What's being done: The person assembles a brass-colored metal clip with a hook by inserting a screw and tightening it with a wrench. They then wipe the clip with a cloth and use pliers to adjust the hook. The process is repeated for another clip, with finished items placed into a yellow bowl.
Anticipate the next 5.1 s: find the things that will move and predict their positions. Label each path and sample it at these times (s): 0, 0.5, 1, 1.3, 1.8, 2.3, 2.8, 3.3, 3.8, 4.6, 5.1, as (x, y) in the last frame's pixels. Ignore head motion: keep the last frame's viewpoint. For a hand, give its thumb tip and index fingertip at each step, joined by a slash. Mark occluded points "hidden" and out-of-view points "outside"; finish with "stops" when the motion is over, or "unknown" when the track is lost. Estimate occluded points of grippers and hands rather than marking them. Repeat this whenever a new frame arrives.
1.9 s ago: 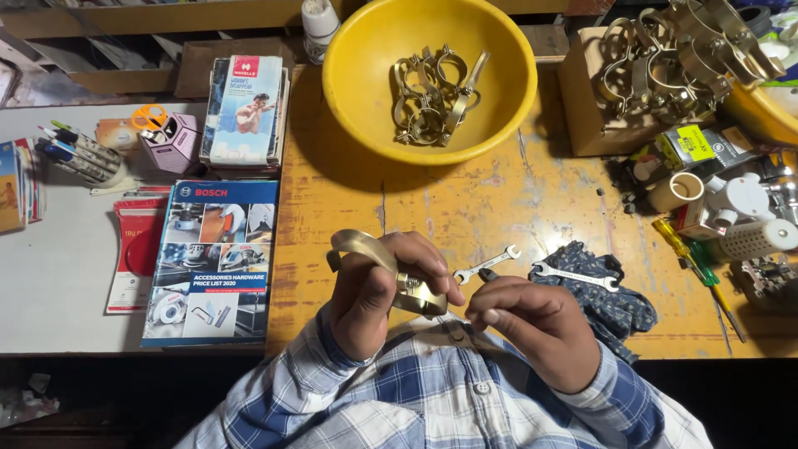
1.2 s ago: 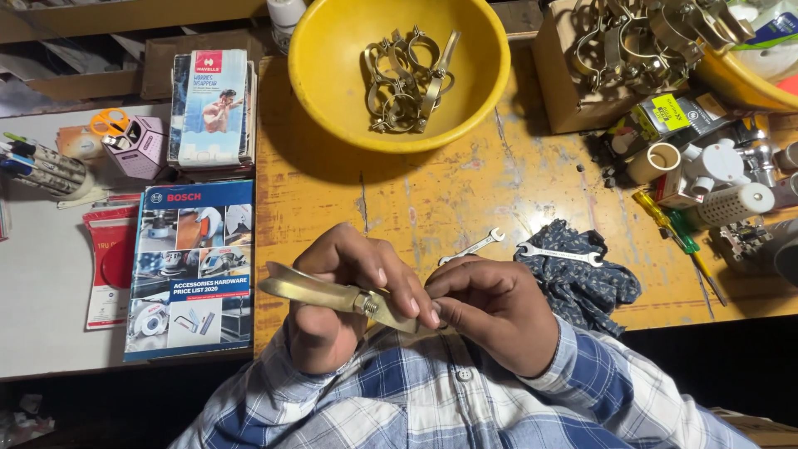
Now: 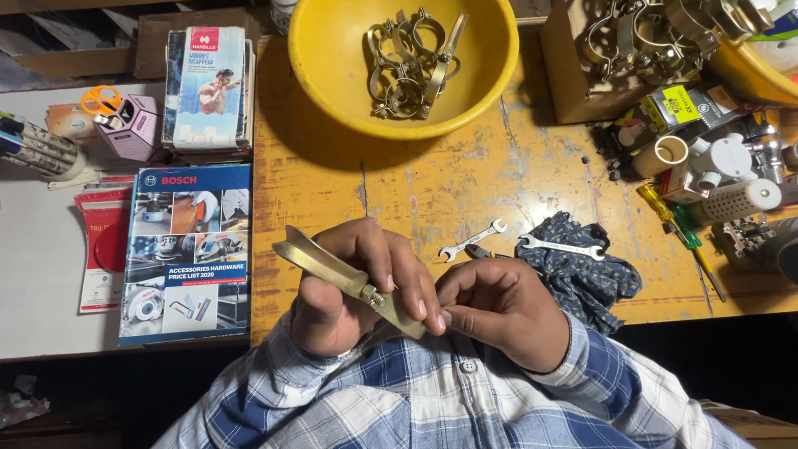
brass pipe clip with hook: (372, 297) (378, 276) (386, 254) (401, 254) (393, 243) (427, 225) (397, 234) (405, 242) (374, 226) (345, 235) (349, 219)
black-handled pliers: (484, 254) (484, 254) (484, 254) (484, 254) (484, 254) hidden hidden hidden (503, 261) (494, 279) (484, 260)
left hand: (303, 290)/(381, 285) (316, 234)/(383, 262) (333, 190)/(392, 232) (375, 183)/(406, 245) (370, 175)/(395, 223) (448, 269)/(444, 201) (436, 299)/(445, 263) (448, 273)/(447, 259) (430, 259)/(385, 278) (427, 252)/(420, 229) (415, 249)/(375, 276)
right hand: (449, 317)/(443, 306) (444, 327)/(437, 317) (443, 330)/(430, 317) (438, 334)/(425, 327) (432, 319)/(426, 297) (460, 293)/(459, 272) (464, 289)/(459, 274) (461, 275)/(468, 266) (500, 282)/(507, 246) (489, 293)/(474, 299) (480, 278)/(472, 226)

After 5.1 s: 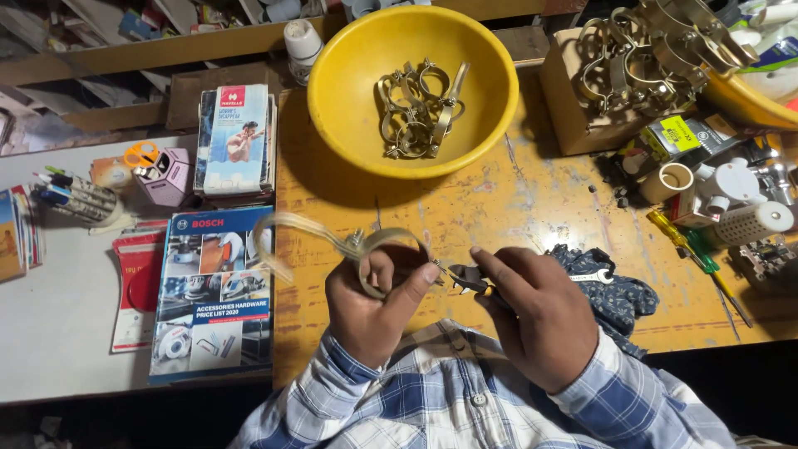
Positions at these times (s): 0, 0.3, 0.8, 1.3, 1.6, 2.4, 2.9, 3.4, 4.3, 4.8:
brass pipe clip with hook: (359, 247) (383, 220) (396, 226) (402, 226) (402, 226) (435, 247) (440, 247) (418, 247) (484, 270) (699, 50)
black-handled pliers: (484, 282) (493, 278) (484, 283) (484, 283) (484, 283) (503, 305) (497, 308) (507, 295) (501, 294) (500, 294)
left hand: (421, 275)/(383, 300) (432, 272)/(386, 276) (435, 283)/(392, 278) (440, 289)/(398, 279) (439, 289)/(398, 281) (453, 311)/(414, 297) (456, 310)/(420, 289) (439, 300)/(403, 284) (489, 329)/(459, 306) (346, 300)/(335, 253)
right hand: (484, 301)/(474, 252) (522, 292)/(487, 247) (516, 293)/(467, 261) (515, 291)/(470, 261) (513, 289)/(472, 263) (517, 316)/(492, 298) (517, 318)/(490, 297) (518, 312)/(508, 295) (498, 289)/(482, 288) (689, 83)/(693, 67)

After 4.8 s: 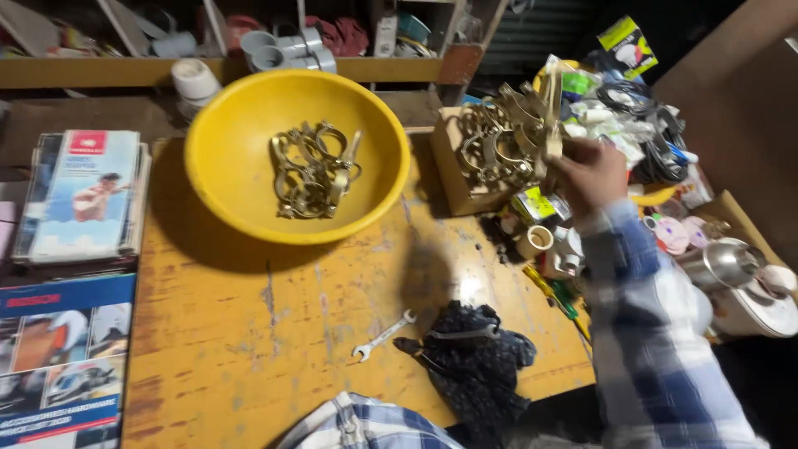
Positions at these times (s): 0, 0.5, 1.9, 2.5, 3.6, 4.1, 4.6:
brass pipe clip with hook: (551, 131) (488, 85) hidden hidden hidden hidden hidden
brass pipe clip with hook: (343, 172) (343, 172) (333, 183) (323, 169) (310, 175) (248, 347) (290, 355)
left hand: outside/(167, 415) outside (34, 375)/(10, 339) (229, 374)/(243, 359) (278, 357)/(280, 329) (269, 358)/(272, 356) (287, 350)/(301, 356)
right hand: (547, 157)/(549, 144) (502, 99)/(505, 92) (333, 182)/(336, 173) (335, 188)/(327, 191) (346, 195)/(355, 184) (341, 320)/(345, 304) (474, 383)/(491, 365)

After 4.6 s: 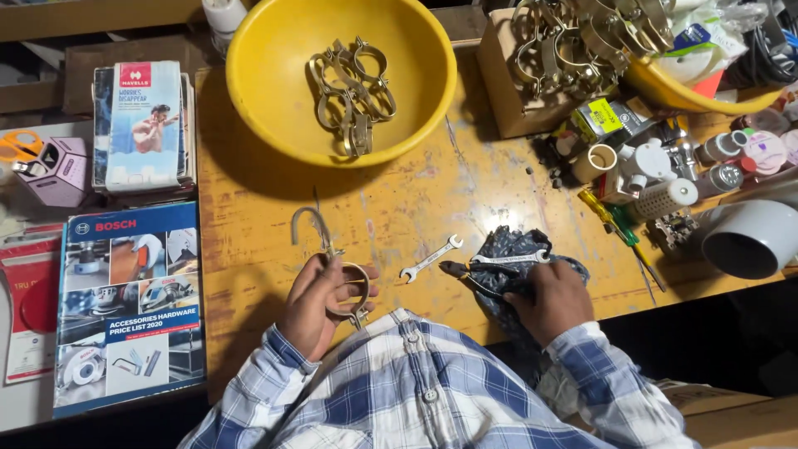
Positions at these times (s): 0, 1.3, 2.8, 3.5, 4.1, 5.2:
brass pipe clip with hook: (334, 264) (326, 304) (345, 271) (392, 249) (412, 192) (485, 232)
dark blue patterned cloth: (517, 277) (517, 277) (509, 284) (490, 268) (422, 268) (459, 262)
left hand: (332, 260)/(344, 267) (318, 312)/(328, 297) (316, 266)/(354, 272) (374, 241)/(396, 252) (391, 218)/(420, 213) (408, 237)/(406, 231)
right hand: (510, 302)/(528, 285) (541, 294)/(554, 284) (522, 317)/(520, 265) (520, 246)/(516, 226) (462, 299)/(440, 264) (505, 211)/(483, 220)

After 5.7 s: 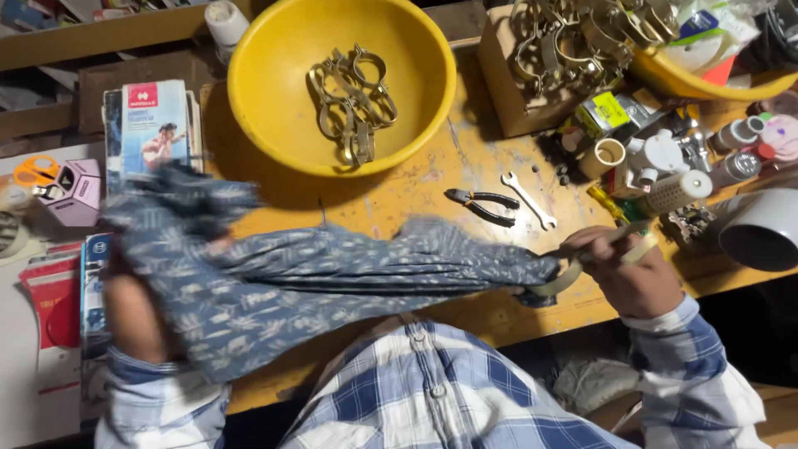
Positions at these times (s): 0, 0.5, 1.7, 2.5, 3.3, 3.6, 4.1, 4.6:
brass pipe clip with hook: (583, 256) (499, 249) (503, 259) (484, 275) (491, 265) (441, 253) (347, 214) (345, 221)
dark blue patterned cloth: (299, 277) (414, 291) (407, 293) (422, 288) (401, 290) (337, 266) (374, 298) (398, 306)
left hand: (124, 235)/(154, 209) (405, 267)/(396, 239) (388, 308)/(384, 290) (415, 301)/(413, 272) (388, 298)/(385, 243) (436, 279)/(434, 212) (364, 222)/(353, 216) (354, 215)/(368, 235)
right hand: (602, 244)/(580, 245) (515, 250)/(494, 242) (517, 262)/(511, 252) (492, 286)/(490, 278) (502, 273)/(502, 260) (440, 261)/(442, 247) (410, 302)/(399, 294) (449, 312)/(421, 290)

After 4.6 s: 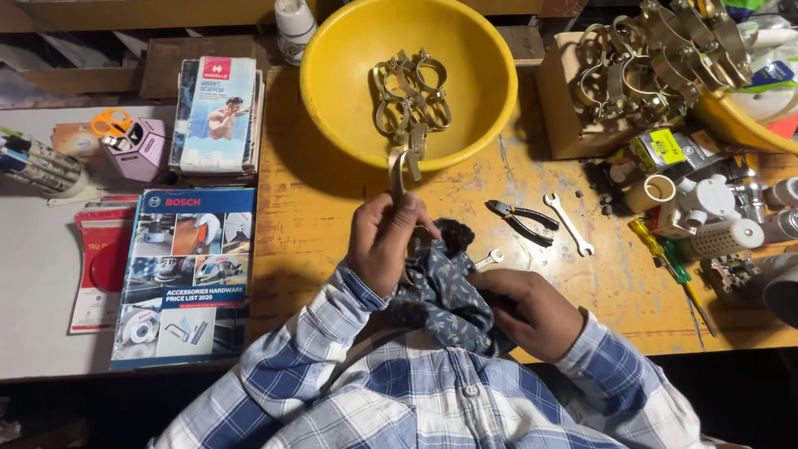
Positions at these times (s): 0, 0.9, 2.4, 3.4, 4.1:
brass pipe clip with hook: (404, 206) (392, 225) (386, 261) (391, 230) (443, 219)
dark blue patterned cloth: (449, 293) (475, 289) (475, 284) (462, 270) (454, 268)
left hand: (415, 200)/(423, 223) (382, 200)/(407, 212) (375, 236)/(391, 246) (377, 207)/(392, 212) (433, 215)/(436, 226)
right hand: (489, 310)/(465, 284) (522, 295)/(527, 265) (528, 276)/(526, 271) (500, 311)/(484, 289) (463, 291)/(454, 262)

